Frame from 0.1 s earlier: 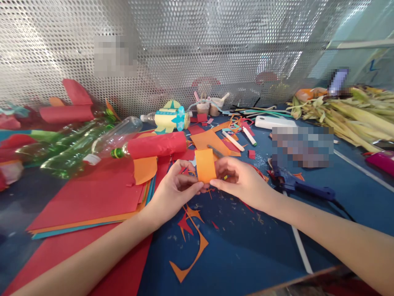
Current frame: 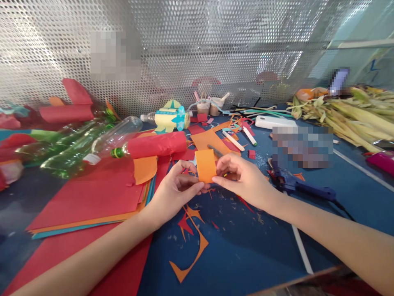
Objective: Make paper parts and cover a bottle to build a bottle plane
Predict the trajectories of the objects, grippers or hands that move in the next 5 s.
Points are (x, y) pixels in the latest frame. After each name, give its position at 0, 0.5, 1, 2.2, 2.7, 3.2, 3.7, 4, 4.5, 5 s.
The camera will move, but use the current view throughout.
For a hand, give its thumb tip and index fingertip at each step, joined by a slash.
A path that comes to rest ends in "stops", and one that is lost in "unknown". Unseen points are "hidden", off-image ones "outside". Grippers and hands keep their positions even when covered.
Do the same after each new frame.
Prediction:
orange paper strip: (206, 165) (204, 164) (207, 166) (209, 167) (203, 201) (206, 204) (219, 208) (219, 205) stops
cream white marker pen: (233, 141) (233, 141) (233, 141) (233, 141) (233, 141) (233, 141) (232, 128) (224, 138) (240, 185) (245, 140)
left hand: (206, 184)/(193, 173) (204, 182)/(193, 171) (206, 188)/(201, 180) (206, 185)/(203, 174) (201, 189)/(203, 186) (203, 192)/(205, 193) (209, 199)/(212, 197) (193, 177)/(195, 156) (214, 200)/(214, 210) (219, 220)/(212, 192)
right hand: (213, 181)/(219, 173) (213, 182)/(219, 177) (212, 185)/(210, 180) (214, 179)/(212, 176) (230, 163)/(223, 164) (234, 146)/(231, 141) (228, 138)/(228, 132) (226, 152)/(218, 154) (214, 199)/(224, 195) (241, 148)/(241, 155)

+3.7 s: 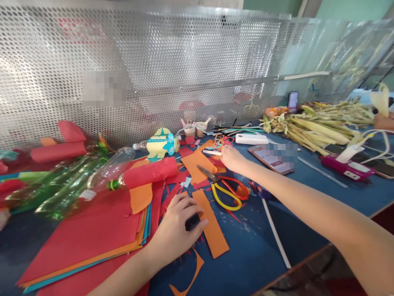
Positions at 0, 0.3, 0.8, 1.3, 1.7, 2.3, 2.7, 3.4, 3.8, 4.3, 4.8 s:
orange paper strip: (211, 224) (210, 221) (210, 221) (210, 221) (224, 238) stops
cream white marker pen: (214, 153) (201, 172) (219, 201) (208, 172) (204, 188) (207, 189) (208, 190) (209, 187) (211, 187) (205, 176) (229, 208)
left hand: (203, 217)/(206, 215) (187, 199)/(187, 180) (206, 218)/(208, 227) (214, 235)/(206, 210) (232, 282)/(220, 235) (210, 251)/(219, 233) (210, 254)/(220, 233) (218, 258)/(221, 231) (229, 267)/(219, 230) (221, 261)/(215, 229) (219, 277)/(218, 240)
right hand: (214, 158)/(214, 152) (211, 174)/(205, 176) (206, 216)/(213, 211) (222, 169)/(223, 174) (210, 192)/(219, 193) (211, 197)/(224, 200) (210, 199)/(222, 202) (214, 191)/(227, 196) (218, 192)/(230, 195) (220, 173)/(222, 182) (222, 214)/(237, 215)

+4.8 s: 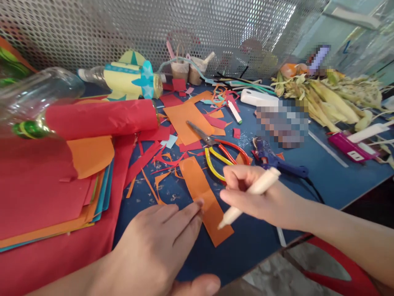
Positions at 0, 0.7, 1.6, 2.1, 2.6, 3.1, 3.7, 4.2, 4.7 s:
orange paper strip: (206, 200) (206, 200) (206, 200) (206, 200) (205, 199) (221, 223) (215, 234) (215, 229) (215, 229)
cream white marker pen: (249, 197) (256, 212) (254, 212) (257, 211) (251, 244) (316, 216) (229, 159) (222, 177) (220, 180)
left hand: (205, 275)/(205, 219) (210, 278)/(215, 233) (207, 267)/(216, 232) (204, 263)/(217, 234) (208, 258)/(219, 231) (165, 190)/(181, 167) (217, 260)/(211, 223) (211, 245)/(211, 216) (210, 240)/(210, 215)
right hand: (219, 192)/(242, 195) (229, 212)/(251, 216) (227, 215)/(250, 218) (229, 205)/(252, 211) (230, 234)/(224, 226) (264, 208)/(276, 205) (198, 158)/(198, 166) (198, 176)/(216, 176) (196, 182)/(213, 181)

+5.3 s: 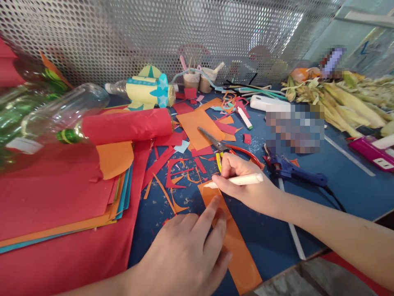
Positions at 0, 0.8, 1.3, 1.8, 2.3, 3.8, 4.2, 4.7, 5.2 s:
cream white marker pen: (235, 181) (245, 178) (254, 169) (256, 163) (242, 182) (232, 183) (250, 172) (244, 174) (246, 175)
left hand: (226, 244)/(224, 219) (223, 242)/(223, 218) (221, 239)/(222, 221) (175, 196)/(195, 186) (189, 195)/(203, 180) (226, 250)/(223, 230) (224, 247)/(225, 229) stops
right hand: (212, 180)/(231, 181) (225, 175)/(240, 178) (230, 162)/(248, 169) (250, 149)/(250, 160) (230, 169)/(246, 179) (215, 175)/(232, 184) (232, 161)/(250, 174) (230, 165)/(248, 174) (229, 164)/(249, 176)

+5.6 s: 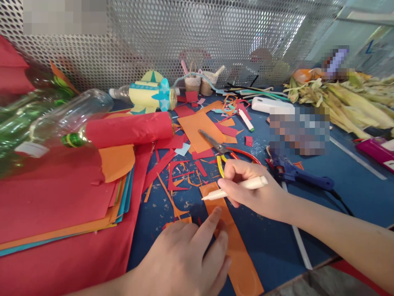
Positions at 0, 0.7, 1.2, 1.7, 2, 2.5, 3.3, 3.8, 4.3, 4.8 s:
cream white marker pen: (236, 188) (235, 189) (247, 178) (249, 176) (267, 167) (269, 238) (275, 227) (280, 224) (281, 225) (271, 239)
left hand: (225, 255)/(224, 237) (224, 255)/(224, 236) (224, 257)/(224, 234) (223, 251)/(224, 233) (218, 239)/(223, 218) (221, 242)/(222, 221) (222, 242)/(223, 220) (222, 241)/(224, 218) (223, 240)/(223, 219) (221, 241)/(222, 220)
right hand: (217, 183)/(236, 189) (216, 183)/(234, 190) (230, 168)/(249, 179) (233, 166)/(253, 178) (250, 151)/(259, 175) (240, 237)/(269, 237) (247, 220)/(278, 230) (253, 215)/(280, 225) (251, 216)/(282, 226) (242, 240)/(269, 241)

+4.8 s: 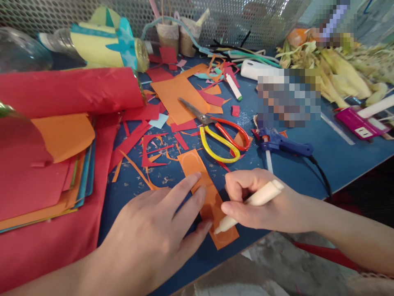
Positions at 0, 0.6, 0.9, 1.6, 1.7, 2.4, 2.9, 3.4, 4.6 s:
orange paper strip: (208, 197) (208, 197) (208, 197) (208, 197) (208, 197) (208, 197) (208, 197) (179, 159) (155, 150)
cream white marker pen: (250, 206) (261, 189) (272, 176) (235, 201) (227, 188) (233, 186) (226, 77) stops
scissors with red and yellow handles: (214, 129) (214, 129) (214, 129) (214, 129) (214, 129) (214, 129) (214, 129) (219, 115) (228, 135)
left hand: (200, 214)/(202, 194) (201, 215)/(201, 190) (169, 211)/(193, 186) (177, 198)/(194, 183) (177, 191)/(189, 179) (177, 186)/(188, 161) (186, 202)/(216, 180) (172, 159)/(166, 163) (156, 77)/(163, 85)
right hand: (220, 211)/(248, 208) (233, 176)/(257, 188) (262, 151)/(266, 177) (224, 196)/(233, 195) (224, 187)/(232, 188) (243, 168)/(233, 179) (209, 128)/(214, 119) (212, 114)/(221, 122) unknown

